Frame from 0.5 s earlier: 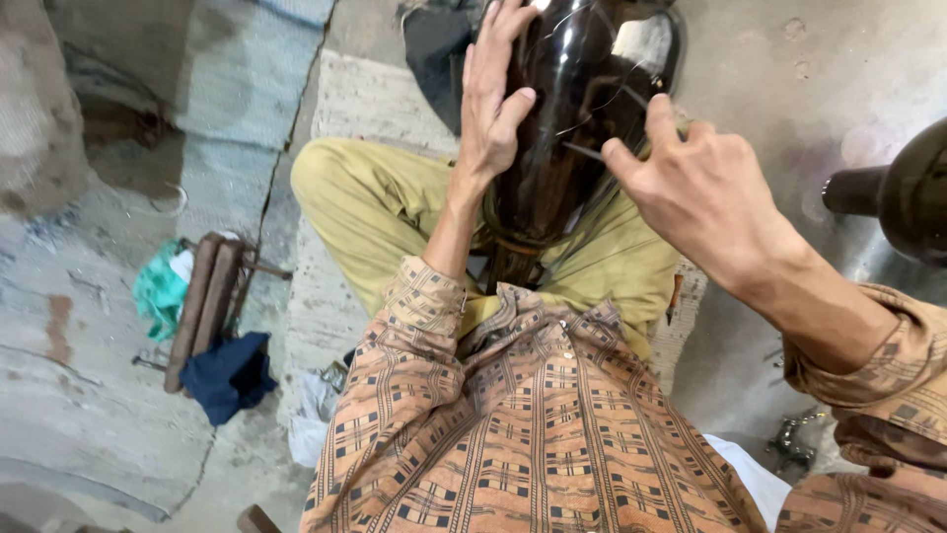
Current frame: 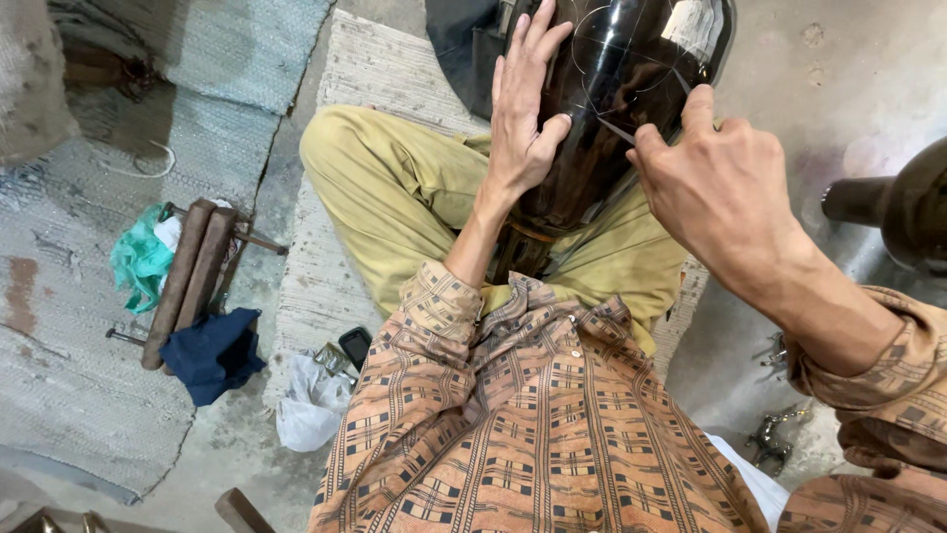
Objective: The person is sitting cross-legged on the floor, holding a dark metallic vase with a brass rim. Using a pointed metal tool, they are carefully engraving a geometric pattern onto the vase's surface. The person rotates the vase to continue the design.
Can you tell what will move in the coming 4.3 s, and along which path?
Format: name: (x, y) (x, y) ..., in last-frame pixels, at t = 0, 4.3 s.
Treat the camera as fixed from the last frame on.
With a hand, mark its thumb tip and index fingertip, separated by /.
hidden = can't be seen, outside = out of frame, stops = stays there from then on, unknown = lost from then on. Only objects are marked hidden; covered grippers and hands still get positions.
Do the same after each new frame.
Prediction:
right hand: (608, 135)/(637, 115) (640, 158)/(641, 143)

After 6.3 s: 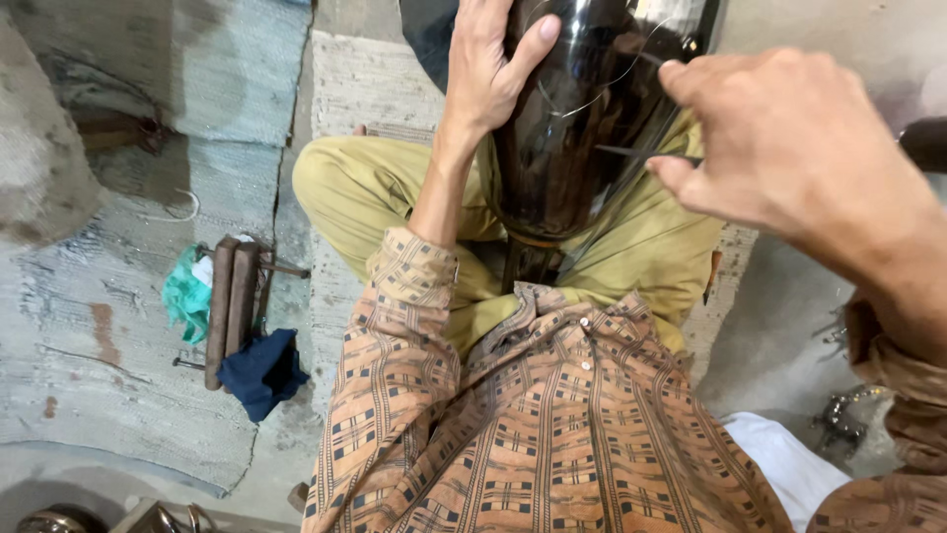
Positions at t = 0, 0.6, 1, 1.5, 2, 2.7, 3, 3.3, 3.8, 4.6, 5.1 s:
dark glossy metal vase: hidden (591, 94) (587, 90) (580, 92) (584, 66) (579, 64) (590, 71) (590, 76) (589, 87) (578, 81) (599, 62)
metal divider compass: (673, 118) (646, 133) (663, 94) (672, 73) (635, 116) (630, 106) (672, 115) (813, 51) (750, 66) (760, 115) (792, 81)
right hand: (659, 159)/(680, 74) (649, 161)/(685, 93) (652, 111)/(716, 84) (633, 100)/(683, 53) (631, 159)/(620, 117) (606, 146)/(618, 115) (648, 160)/(663, 129) (814, 38)/(794, 52) (721, 48)/(735, 41) (739, 131)/(800, 57) (741, 102)/(811, 8)

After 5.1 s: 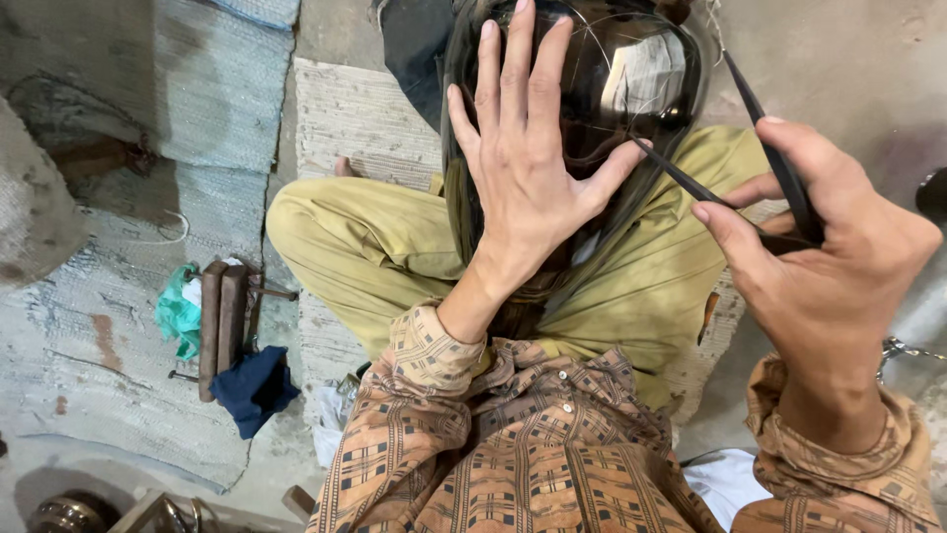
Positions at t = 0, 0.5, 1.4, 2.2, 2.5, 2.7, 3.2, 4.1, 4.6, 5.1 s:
dark glossy metal vase: (568, 136) (567, 129) (569, 133) (551, 139) (535, 125) (533, 118) (532, 117) (540, 142) (561, 151) (557, 139)
metal divider compass: (752, 181) (747, 171) (741, 167) (613, 139) (604, 156) (596, 157) (590, 152) (658, 155) (664, 145) (659, 131)
left hand: (637, 141)/(557, 30) (634, 139)/(550, 29) (634, 142)/(548, 30) (525, 200)/(474, 73) (519, 193)/(464, 84) (517, 192)/(464, 86) (514, 193)/(466, 87) (542, 201)/(558, 92) (551, 200)/(582, 102) (547, 198)/(553, 76)
right hand: (705, 190)/(767, 116) (705, 178)/(755, 97) (709, 181)/(749, 98) (682, 179)/(630, 142) (633, 185)/(582, 156) (590, 198)/(583, 155) (592, 187)/(570, 150) (688, 178)/(642, 164) (687, 182)/(698, 132) (690, 174)/(686, 142)

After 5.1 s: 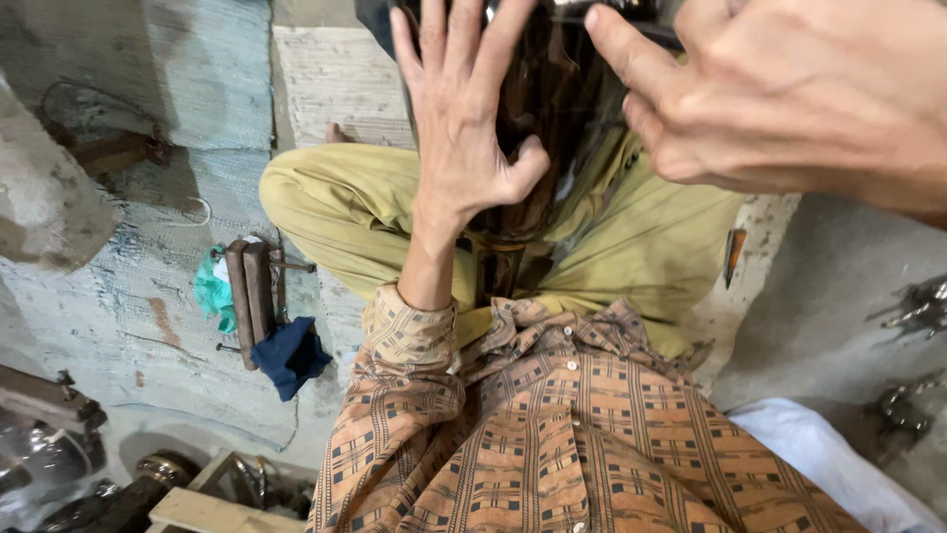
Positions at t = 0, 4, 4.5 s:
metal divider compass: (658, 41) (651, 97) (671, 75)
right hand: (699, 89)/(693, 51) (641, 138)/(642, 28) (683, 116)/(643, 37)

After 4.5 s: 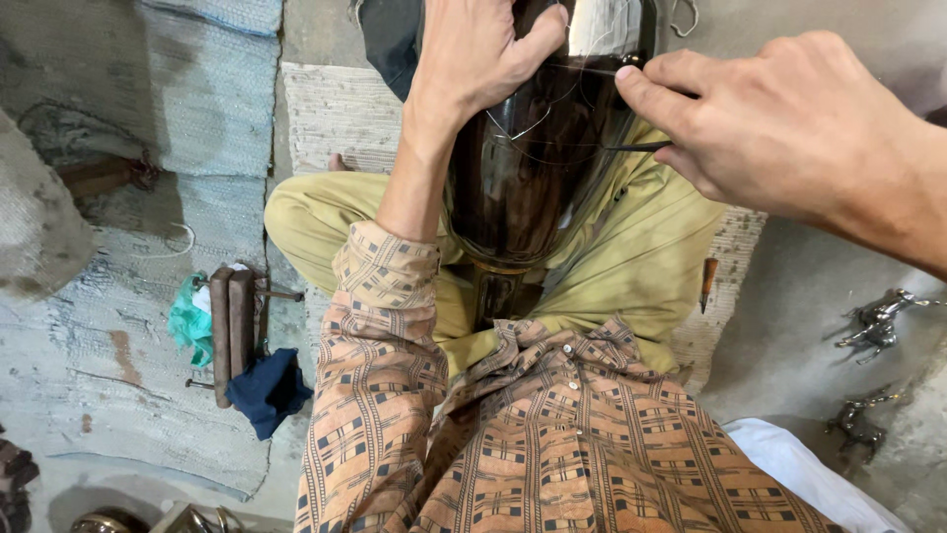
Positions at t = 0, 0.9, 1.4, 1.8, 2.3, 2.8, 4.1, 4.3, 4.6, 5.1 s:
dark glossy metal vase: hidden (546, 115) (539, 117) (542, 112) (543, 113) (540, 113) (530, 107) (524, 106) stops
metal divider compass: (658, 116) (702, 66) (726, 88) (755, 119) (722, 110) (713, 109) (601, 114) (582, 135) (568, 139) (571, 138)
right hand: (670, 151)/(634, 82) (681, 52)/(684, 23) (703, 84)/(694, 46) (698, 142)/(781, 39) (683, 135)/(714, 36) (675, 130)/(700, 26) (615, 163)/(570, 119) (575, 202)/(559, 147) (576, 172)/(546, 136) (566, 169)/(554, 133)

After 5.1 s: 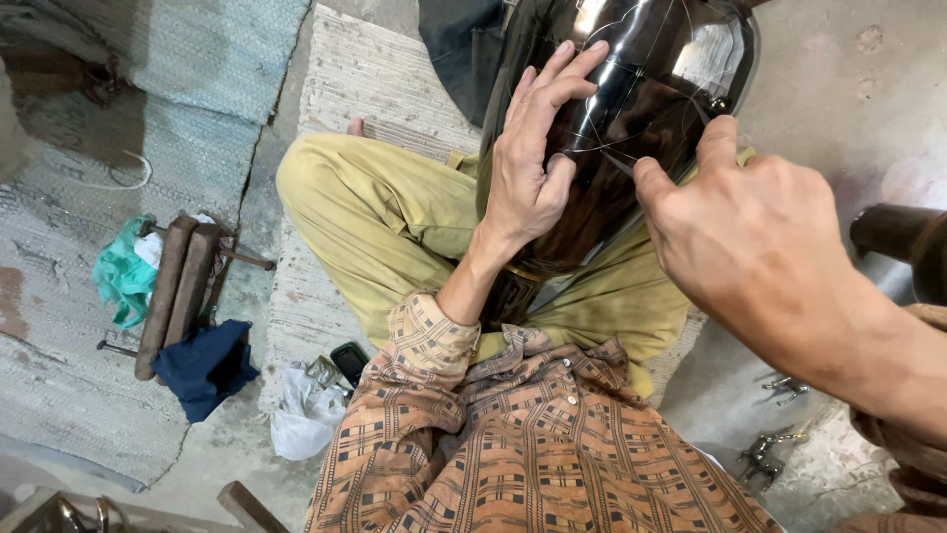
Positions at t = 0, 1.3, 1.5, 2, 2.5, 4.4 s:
dark glossy metal vase: (613, 116) (627, 130) (639, 126) (607, 138) (610, 144) (603, 127)
metal divider compass: (672, 157) (794, 168) (756, 171) (696, 165) (736, 144) (689, 171)
left hand: (554, 156)/(585, 96) (606, 175)/(689, 103) (638, 212)/(669, 78) (679, 169)/(684, 147) (682, 150)/(714, 119) (623, 70)/outside
right hand: (663, 185)/(649, 149) (778, 152)/(777, 144) (704, 173)/(727, 110) (702, 169)/(720, 65) (713, 100)/(742, 23) (688, 207)/(669, 161)

